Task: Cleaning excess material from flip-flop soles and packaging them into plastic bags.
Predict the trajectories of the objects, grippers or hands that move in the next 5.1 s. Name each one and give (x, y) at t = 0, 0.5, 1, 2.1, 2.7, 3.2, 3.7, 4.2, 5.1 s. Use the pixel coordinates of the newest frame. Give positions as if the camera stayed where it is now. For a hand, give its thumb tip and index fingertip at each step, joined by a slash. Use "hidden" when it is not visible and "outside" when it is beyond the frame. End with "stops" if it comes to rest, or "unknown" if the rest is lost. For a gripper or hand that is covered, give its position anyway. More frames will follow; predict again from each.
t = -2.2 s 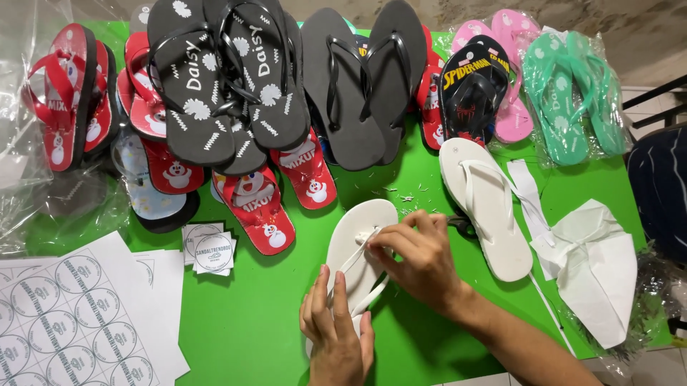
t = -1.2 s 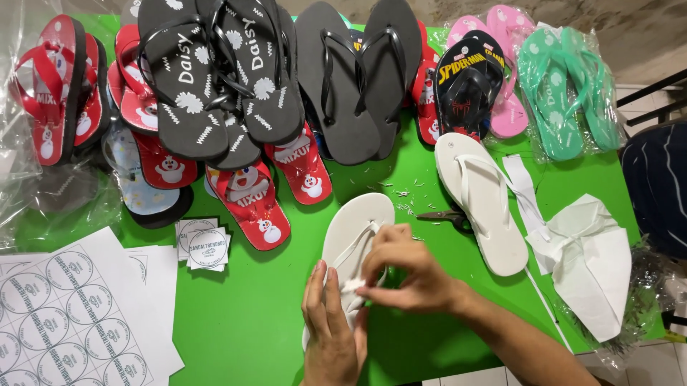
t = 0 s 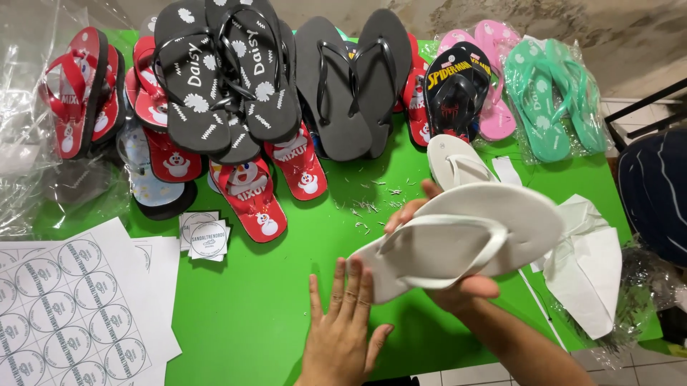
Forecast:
white flip-flop: (456, 238) (450, 231) (371, 246) (351, 265) (349, 264) (342, 254) (337, 270) (335, 272) (340, 268)
white flip-flop: (462, 168) (462, 168) (462, 168) (462, 168) (472, 178) (470, 165) (406, 183) (404, 223) (402, 239)
left hand: (396, 326)/(367, 271) (397, 335)/(369, 274) (347, 351)/(339, 277) (343, 341)/(321, 296) (333, 329)/(311, 285) (323, 318)/(301, 284) (320, 333)/(307, 312) (338, 320)/(339, 307) (337, 285)/(350, 251)
right hand: (494, 299)/(428, 185) (511, 242)/(411, 192) (400, 219)/(368, 226) (514, 161)/(517, 160) (469, 184)/(464, 187) (489, 191)/(484, 190) (444, 198)/(440, 196) (407, 232)/(408, 236) (405, 231)/(405, 235)

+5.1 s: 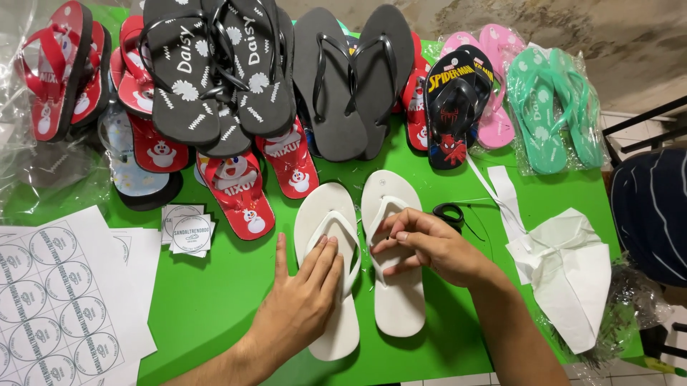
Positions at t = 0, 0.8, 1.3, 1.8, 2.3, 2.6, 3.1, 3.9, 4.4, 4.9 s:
white flip-flop: (328, 270) (328, 261) (328, 256) (328, 253) stops
thin black twist tie: (384, 240) hidden hidden (358, 250) (356, 238) (359, 242) (356, 240) (356, 238) (356, 239) (356, 245)
left hand: (325, 287)/(339, 253) (344, 246)/(340, 248) (342, 239)/(338, 248) (349, 248)/(351, 248) (341, 243)/(349, 243) (346, 239)/(344, 237) (346, 240)/(346, 241) (350, 245)/(346, 237) stops
right hand: (396, 236)/(397, 240) (383, 237)/(381, 236) (373, 243)/(374, 243) (389, 247)/(365, 256) (374, 255)/(363, 239) (366, 259)/(376, 239) (363, 246)/(369, 242) stops

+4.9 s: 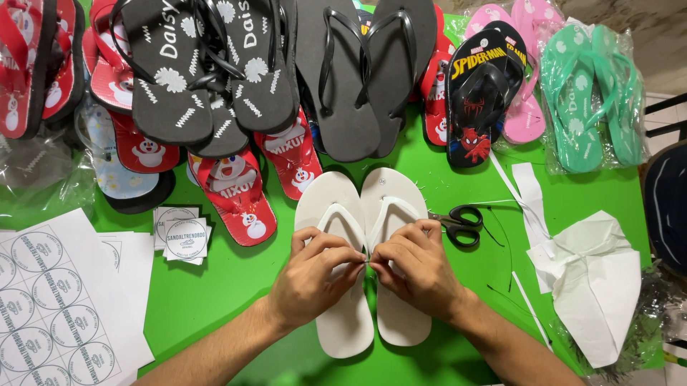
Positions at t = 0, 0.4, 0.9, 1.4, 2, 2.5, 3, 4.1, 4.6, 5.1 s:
left hand: (363, 262)/(358, 258) (362, 263)/(357, 260) (361, 262)/(352, 264) (364, 262)/(353, 260) (362, 262)/(350, 263) (361, 267)/(353, 273) (361, 266)/(352, 274) unknown
right hand: (372, 259)/(379, 259) (369, 262)/(375, 260) (373, 258)/(376, 258) (372, 259)/(376, 257) (370, 259)/(374, 257) (368, 265)/(376, 263) (369, 272)/(375, 265) (379, 260)/(380, 252) (393, 249)/(397, 246) (402, 252)/(402, 252)

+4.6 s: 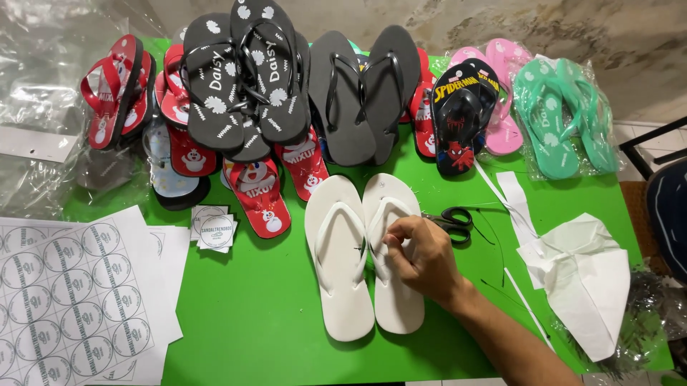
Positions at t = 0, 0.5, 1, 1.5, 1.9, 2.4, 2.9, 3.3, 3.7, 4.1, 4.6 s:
white flip-flop: (340, 257) (340, 257) (343, 273) (361, 269) (486, 298) (508, 295) (499, 294) (366, 321) (356, 323) (373, 302) (356, 285)
white flip-flop: (394, 253) (394, 253) (402, 236) (408, 256) (445, 265) (461, 284) (503, 201) (399, 274) (406, 289) (415, 272) (395, 256)
clear plastic bag: hidden hidden (309, 129) (311, 129) (341, 132) (323, 131) (322, 129) (321, 133) (328, 135) (325, 128) (351, 170)
right hand: (388, 238)/(391, 234) (395, 237)/(393, 235) (350, 298)/(350, 263) (374, 299)/(383, 257) (517, 331)/(504, 279) (529, 325)/(513, 282) (525, 348)/(539, 299) (416, 360)/(406, 329) (406, 362)/(399, 334) (408, 347)/(411, 307) (385, 342)/(393, 292)

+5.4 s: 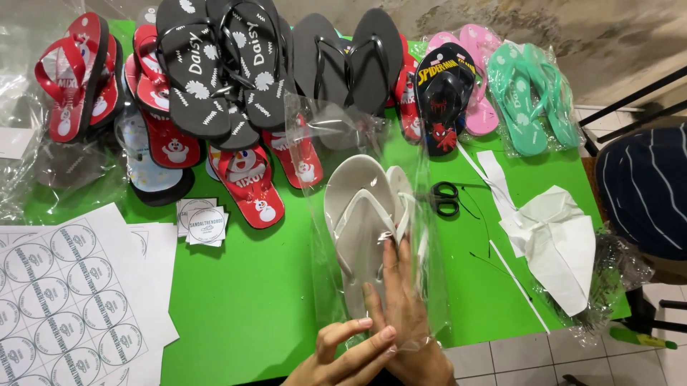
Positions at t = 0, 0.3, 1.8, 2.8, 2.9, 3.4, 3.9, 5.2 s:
white flip-flop: (362, 236) (348, 242) (347, 243) (332, 247) stops
white flip-flop: (408, 231) (402, 235) (401, 225) (394, 233) stops
thin black twist tie: hidden (376, 231) (367, 229) (359, 235) stops
clear plastic bag: (367, 220) (372, 233) (364, 230) (360, 236) (363, 237) (366, 237) (367, 237) (358, 241)
square paper label with round logo: (206, 225) (206, 225) (206, 225) (206, 225) (208, 224) (213, 224) (349, 360) (337, 286)
left hand: (382, 363)/(392, 347) (370, 345)/(377, 341) (326, 350)/(353, 327) (244, 278)/(242, 248) (221, 264)/(221, 231) (215, 251)/(218, 235) (327, 383)/(336, 371) (329, 365)/(329, 359)
right hand: (368, 284)/(390, 241) (374, 283)/(384, 234) (385, 323)/(367, 284) (371, 356)/(361, 321) (364, 364)/(354, 334) (354, 351)/(345, 328) (399, 382)/(352, 340) (333, 302)/(344, 266)

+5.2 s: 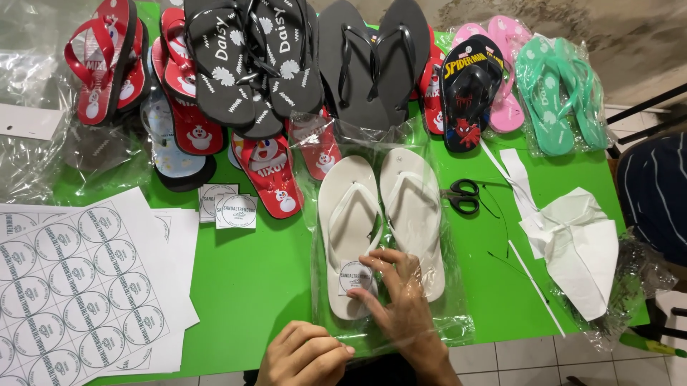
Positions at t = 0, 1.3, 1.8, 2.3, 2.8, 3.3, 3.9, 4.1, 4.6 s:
white flip-flop: (350, 236) (350, 236) (350, 236) (350, 236) (350, 236) (367, 258) (392, 269) (393, 269) (378, 260)
white flip-flop: (413, 223) (413, 223) (413, 223) (413, 223) (413, 223) (431, 240) (458, 239) (452, 237) (431, 223)
clear plastic bag: (379, 234) (379, 243) (383, 244) (375, 244) (373, 243) (387, 246) (405, 258) (403, 256) (397, 251)
square paper label with round logo: (357, 278) (356, 288) (356, 288) (356, 288) (356, 288) (377, 302) (416, 314) (416, 314) (400, 304)
left hand: (348, 355)/(348, 349) (292, 348)/(307, 343) (300, 347)/(296, 346) (293, 348)/(293, 348) (298, 338)/(281, 298) (334, 343)/(329, 336) (370, 357)/(384, 331) (373, 368)/(383, 339) (383, 373)/(370, 366)
right hand: (350, 293)/(362, 258) (468, 324)/(462, 305) (471, 326)/(465, 326) (463, 323)/(468, 312) (455, 324)/(463, 288) (480, 310)/(477, 312) (458, 333)/(462, 279) (457, 316)/(460, 270) (450, 288)/(439, 261)

